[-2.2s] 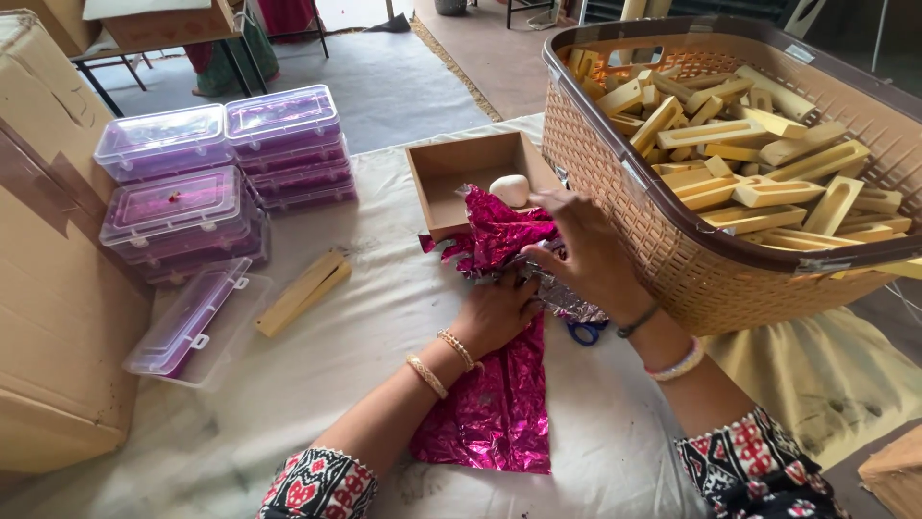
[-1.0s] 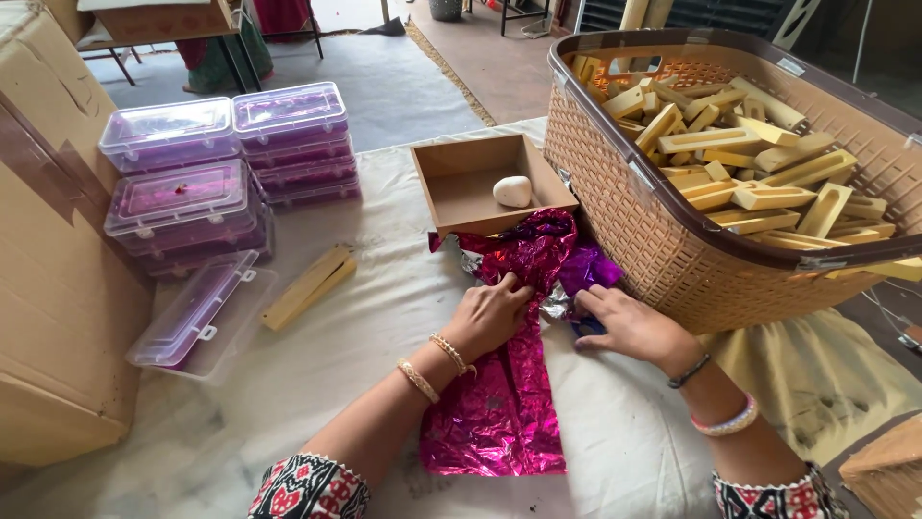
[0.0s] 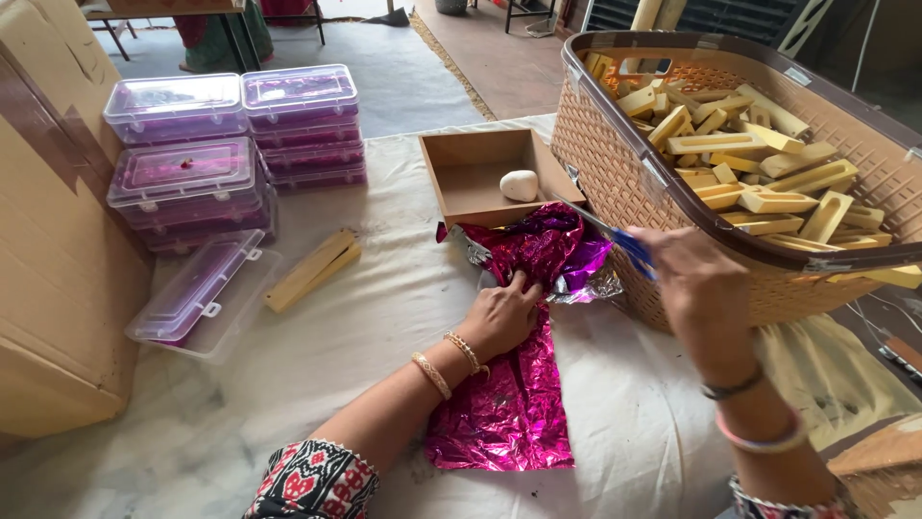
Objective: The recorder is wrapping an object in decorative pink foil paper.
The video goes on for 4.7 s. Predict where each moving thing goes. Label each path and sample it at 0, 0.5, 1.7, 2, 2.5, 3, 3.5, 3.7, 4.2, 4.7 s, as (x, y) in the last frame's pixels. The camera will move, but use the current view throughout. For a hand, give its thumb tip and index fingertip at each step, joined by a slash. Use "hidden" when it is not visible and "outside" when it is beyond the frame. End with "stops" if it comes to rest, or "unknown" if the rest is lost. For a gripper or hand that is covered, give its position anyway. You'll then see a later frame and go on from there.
pink foil sheet with silver backing: (503, 392) (500, 394) (450, 294) (446, 301) (486, 367) (498, 359) (434, 369) (433, 370) (433, 375) (435, 378)
blue-handled scissors: (617, 239) (563, 268) hidden hidden (564, 271) stops
left hand: (536, 311)/(536, 289) (533, 311)/(543, 280) (399, 274)/(401, 239) (390, 275)/(388, 262) (447, 448)/(456, 426) (425, 307)/(420, 270) (392, 317)/(402, 289) (395, 325)/(403, 291) (331, 275)/(325, 253) (325, 282)/(316, 255)
right hand: (643, 243)/(635, 229) (584, 298)/(573, 285) (467, 241)/(462, 230) (482, 281)/(470, 247) (478, 286)/(473, 280) (474, 272)/(479, 274) (477, 298)/(463, 302) (449, 318)/(440, 307) (438, 367)/(408, 313) (439, 368)/(411, 313)

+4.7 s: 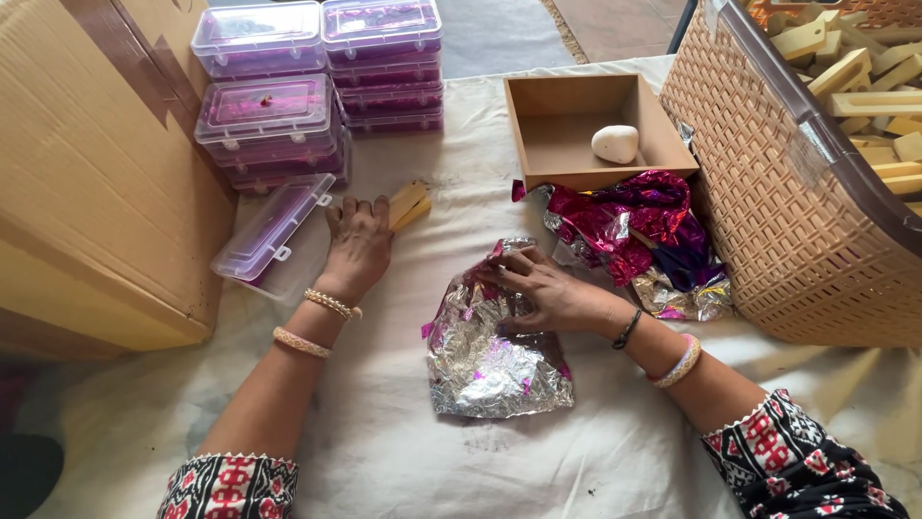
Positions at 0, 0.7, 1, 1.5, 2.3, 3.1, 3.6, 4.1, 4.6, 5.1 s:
pink foil sheet with silver backing: (494, 343) (499, 356) (500, 359) (500, 348) (494, 339) (493, 318) (491, 310) (489, 307) (489, 299) (488, 294)
pair of pale wooden blocks: (389, 218) (523, 303) (512, 319) (509, 331) (489, 335) (488, 320) (480, 311) hidden hidden hidden
left hand: (390, 231)/(382, 203) (509, 324)/(509, 284) (494, 346)/(495, 306) (488, 346)/(498, 312) (444, 346)/(458, 306) (444, 339)/(454, 300) (430, 333)/(440, 308) (442, 322)/(441, 300) (443, 311)/(432, 294) (443, 303)/(430, 275)
right hand: (499, 334)/(475, 273) (511, 328)/(492, 287) (516, 320)/(487, 268) (516, 290)/(489, 269) (539, 341)/(524, 282) (539, 325)/(514, 288) (551, 311)/(528, 280) (531, 317)/(533, 283) (528, 299)/(529, 275) (532, 291)/(548, 269)

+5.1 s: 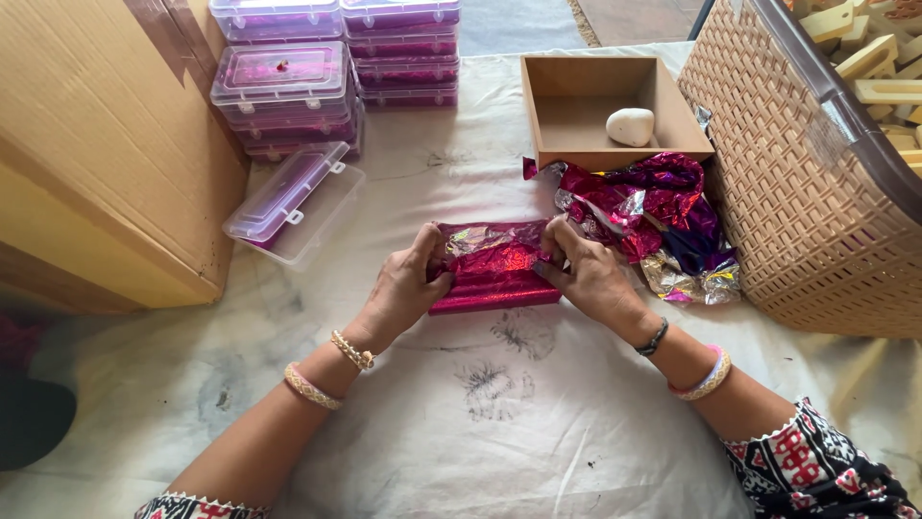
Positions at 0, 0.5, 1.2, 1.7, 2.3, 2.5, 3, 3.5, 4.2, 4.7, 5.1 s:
pink foil sheet with silver backing: (494, 268) (496, 270) (498, 270) (496, 274) (494, 278) (502, 272) (503, 274) (504, 278) (506, 280) (501, 298) (495, 301)
left hand: (449, 275)/(438, 246) (449, 276)/(458, 272) (448, 278)/(456, 274) (443, 279)/(438, 282) (489, 329)/(496, 313) (469, 302)/(486, 273) (474, 305)/(486, 272) (478, 306)/(490, 273) (480, 304)/(499, 275) (482, 311)/(481, 308) (491, 318)/(519, 323)
right hand: (537, 268)/(554, 246) (535, 270)/(523, 263) (543, 275)/(529, 266) (543, 308)/(533, 270) (539, 308)/(532, 267) (543, 310)/(535, 269) (564, 279)/(574, 263) (528, 289)/(547, 244) (551, 292)/(539, 279) (553, 299)/(538, 298) (544, 306)/(532, 303)

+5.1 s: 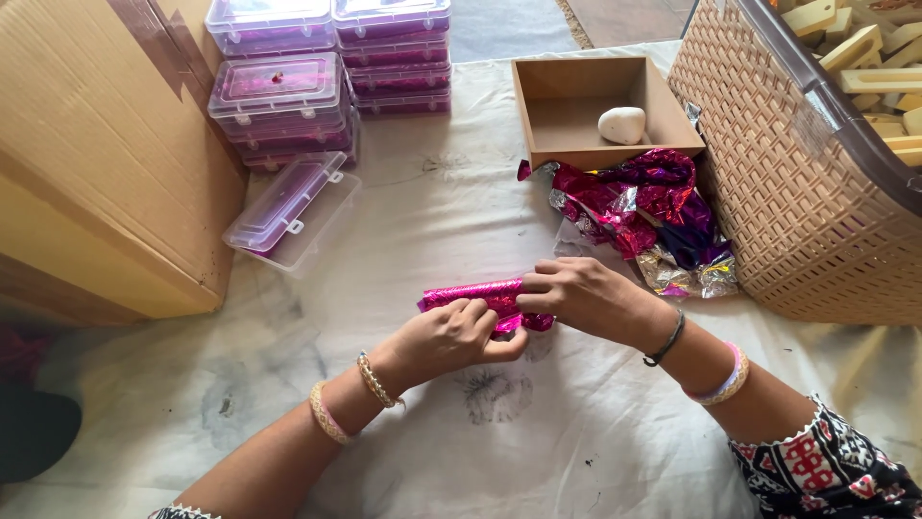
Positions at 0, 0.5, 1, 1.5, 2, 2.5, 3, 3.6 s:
pink foil sheet with silver backing: (490, 303) (490, 301) (494, 277) (495, 274) (496, 273) stops
left hand: (486, 320)/(514, 324) (478, 325)/(472, 327) (457, 302)/(471, 293) (462, 292)/(468, 284) (454, 290)/(460, 284) (470, 291)/(453, 282) (457, 285)/(456, 254) (456, 287)/(455, 253)
right hand: (539, 307)/(526, 303) (544, 304)/(539, 304) (549, 283)/(541, 275) (547, 286)/(542, 273) (548, 287)/(550, 280) (553, 296)/(544, 289) (556, 298)/(544, 290) (537, 282)/(536, 252)

